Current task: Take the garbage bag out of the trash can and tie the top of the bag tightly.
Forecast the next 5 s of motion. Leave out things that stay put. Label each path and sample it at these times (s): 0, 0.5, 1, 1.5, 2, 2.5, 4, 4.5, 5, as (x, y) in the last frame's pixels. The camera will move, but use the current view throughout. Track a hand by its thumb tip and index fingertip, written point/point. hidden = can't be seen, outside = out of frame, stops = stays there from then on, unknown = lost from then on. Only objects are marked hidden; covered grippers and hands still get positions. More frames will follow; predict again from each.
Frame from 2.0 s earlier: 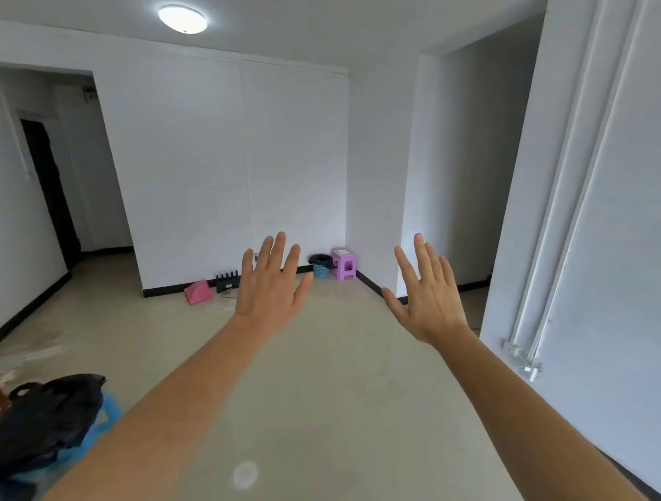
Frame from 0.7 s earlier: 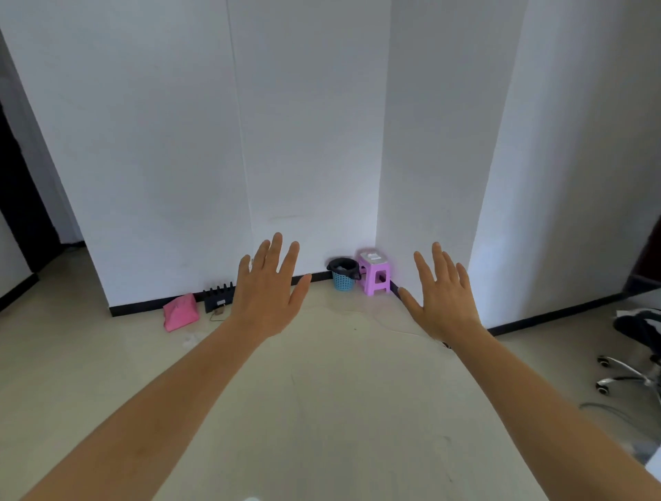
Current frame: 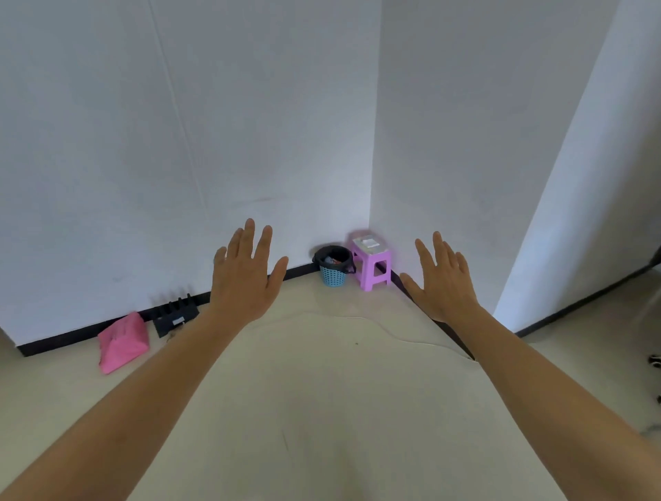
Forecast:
black garbage bag with trash: (334, 258) (334, 258) (334, 258) (334, 258) (334, 258) (334, 258) (330, 255) (330, 257) (326, 246)
left hand: (282, 262)/(265, 235) (306, 178)/(295, 167) (302, 165)/(296, 156) (323, 175)/(319, 171) (318, 206)/(315, 209) (313, 254)/(312, 260) (324, 249)/(325, 247) (329, 244)/(328, 246) (324, 228)/(323, 229)
right hand: (404, 275)/(421, 242) (365, 190)/(376, 175) (343, 178)/(349, 168) (352, 186)/(358, 183) (348, 211)/(351, 215) (346, 253)/(351, 265) (340, 262)/(343, 264) (342, 260)/(344, 260) (345, 231)/(345, 235)

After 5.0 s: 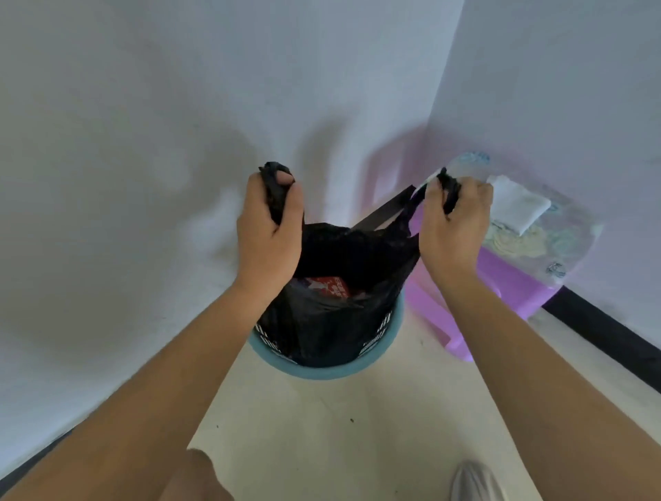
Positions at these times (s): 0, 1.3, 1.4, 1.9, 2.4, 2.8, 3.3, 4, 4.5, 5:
black garbage bag with trash: (333, 292) (314, 311) (316, 313) (309, 316) (314, 317) (312, 324) (316, 317) (310, 318) (304, 327) (310, 328)
left hand: (296, 184)/(294, 189) (274, 229)/(281, 248) (264, 236)/(259, 257) (281, 237)/(253, 275) (292, 287)/(296, 264) (295, 259)/(312, 284) (305, 261)/(310, 292) (277, 258)/(294, 267) (266, 259)/(284, 267) (256, 262)/(246, 285)
right hand: (433, 182)/(437, 202) (339, 249)/(347, 269) (345, 254)/(372, 284) (313, 287)/(338, 288) (349, 277)/(357, 292) (323, 304)/(340, 310) (346, 200)/(344, 221) (328, 299)/(343, 266) (317, 288)/(330, 298) (324, 325)/(312, 327)

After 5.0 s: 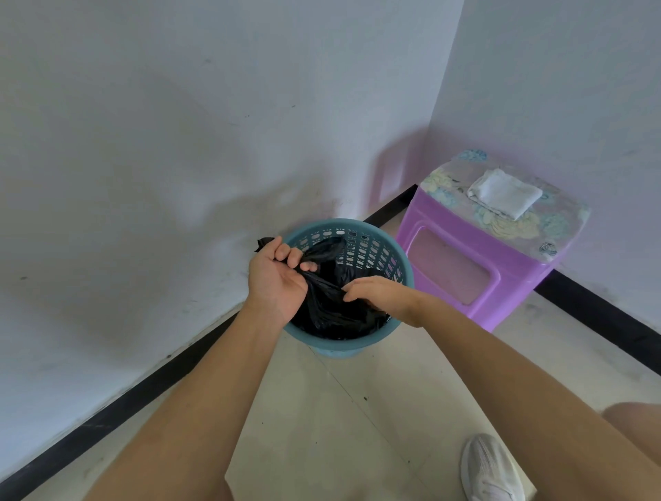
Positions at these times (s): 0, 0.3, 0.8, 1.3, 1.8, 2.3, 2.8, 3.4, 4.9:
black garbage bag with trash: (333, 300) (332, 298) (340, 295) (341, 294) (341, 302) (352, 300) (357, 286) (347, 278) (343, 293)
left hand: (286, 242)/(280, 259) (283, 239)/(277, 257) (282, 254)/(293, 264) (241, 278)/(245, 290) (297, 243)/(310, 257) (347, 292)/(340, 289) (318, 248)/(320, 246) (286, 241)/(293, 243) (317, 244)/(333, 249)
right hand: (344, 297)/(334, 299) (356, 254)/(343, 255) (378, 235)/(369, 235) (450, 252)/(449, 253) (377, 234)/(373, 239) (388, 266)/(385, 240) (377, 283)/(386, 268) (355, 249)/(357, 234) (337, 269)/(335, 266)

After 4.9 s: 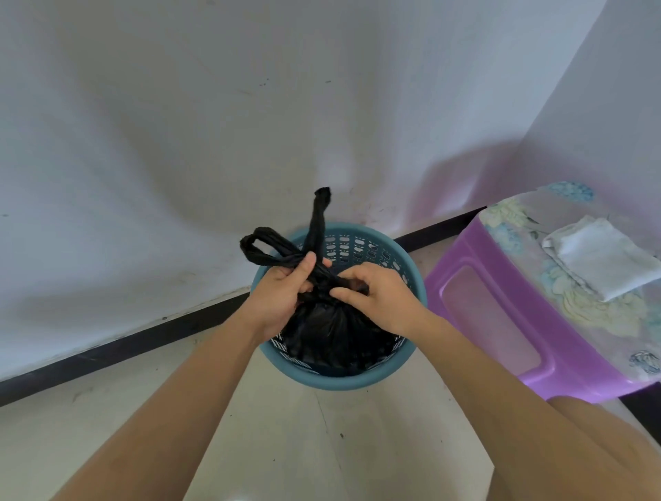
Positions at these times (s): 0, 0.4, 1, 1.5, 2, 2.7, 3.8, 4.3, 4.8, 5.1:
black garbage bag with trash: (330, 322) (332, 326) (342, 327) (345, 317) (333, 308) (335, 311) (328, 314) (327, 309) (327, 315) (326, 315)
left hand: (315, 256)/(334, 267) (332, 280)/(341, 269) (332, 269)/(343, 308) (308, 256)/(321, 272) (314, 275)/(282, 280) (316, 289)/(289, 287) (282, 274)/(285, 268) (298, 286)/(304, 269) (307, 290)/(298, 272) (313, 290)/(297, 273)
right hand: (334, 290)/(335, 285) (336, 290)/(331, 290) (365, 233)/(351, 242) (389, 240)/(375, 243) (351, 282)/(353, 262) (354, 279)/(365, 289) (319, 296)/(320, 279) (325, 293)/(326, 280) (338, 295)/(332, 271) (330, 285)/(325, 267)

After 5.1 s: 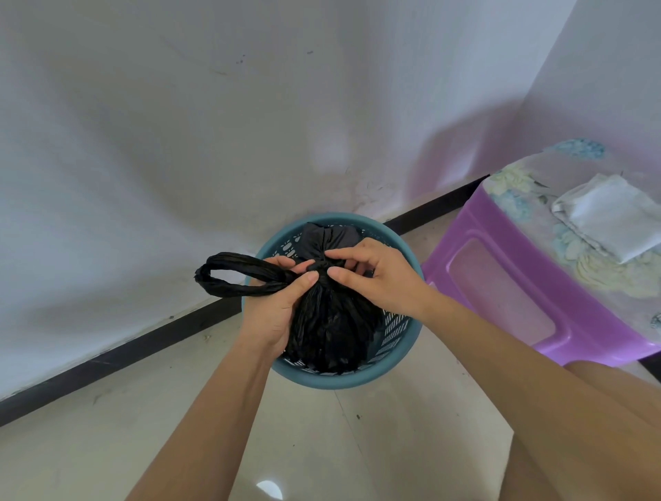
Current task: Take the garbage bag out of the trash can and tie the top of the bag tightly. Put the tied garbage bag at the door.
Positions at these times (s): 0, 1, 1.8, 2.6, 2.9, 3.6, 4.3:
black garbage bag with trash: (330, 302) (339, 302) (328, 281) hidden hidden hidden hidden
left hand: (315, 277)/(297, 262) (287, 257)/(289, 256) (293, 284)/(278, 197) unknown
right hand: (332, 271)/(325, 253) (364, 275)/(380, 277) (347, 203)/(369, 205) unknown

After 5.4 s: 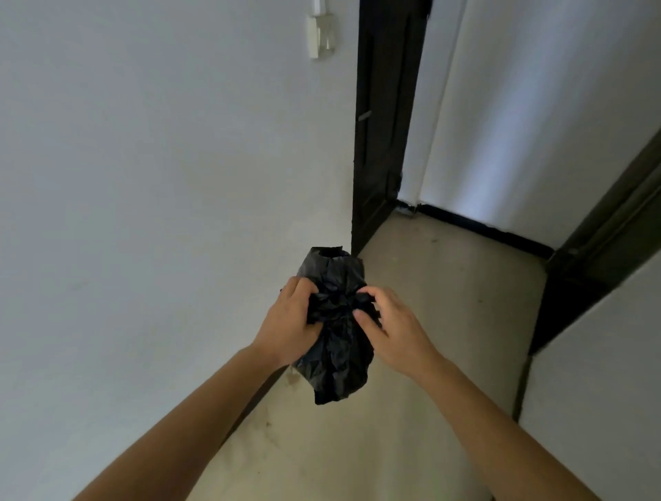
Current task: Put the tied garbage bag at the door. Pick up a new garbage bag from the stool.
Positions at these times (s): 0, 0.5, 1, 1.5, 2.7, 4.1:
black garbage bag with trash: (334, 323) (360, 256) (354, 285) (345, 319) (378, 243) hidden
left hand: (318, 317)/(317, 298) (353, 232)/(353, 223) (346, 269)/(346, 266) (332, 306)/(332, 304) (285, 234)/(261, 224) unknown
right hand: (357, 310)/(357, 293) (376, 240)/(381, 225) (371, 275)/(374, 276) (355, 305)/(354, 309) (325, 187)/(321, 167) unknown

